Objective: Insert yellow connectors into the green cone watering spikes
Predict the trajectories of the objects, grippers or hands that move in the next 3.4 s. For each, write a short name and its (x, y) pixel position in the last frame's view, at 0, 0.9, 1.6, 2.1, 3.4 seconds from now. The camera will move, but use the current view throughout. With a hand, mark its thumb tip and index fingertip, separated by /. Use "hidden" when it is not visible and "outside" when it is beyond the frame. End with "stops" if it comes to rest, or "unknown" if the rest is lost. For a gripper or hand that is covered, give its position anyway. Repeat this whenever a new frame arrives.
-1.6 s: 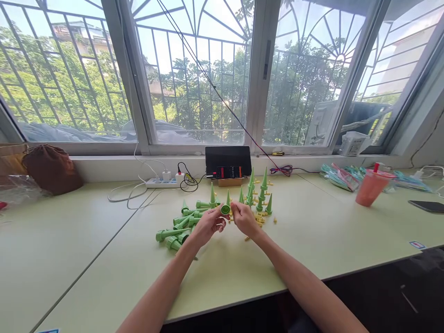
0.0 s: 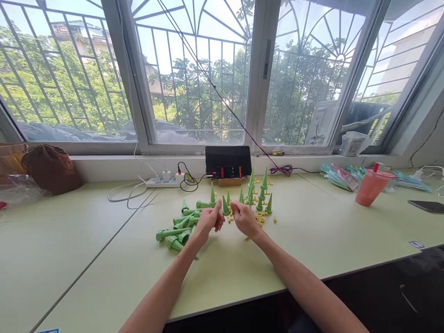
green cone watering spike: (225, 207) (228, 215) (227, 213) (226, 217) (222, 221)
left hand: (223, 201)/(223, 221) (231, 212)/(227, 215) (232, 208)/(228, 216) (229, 207)/(228, 217) (228, 209)/(226, 219)

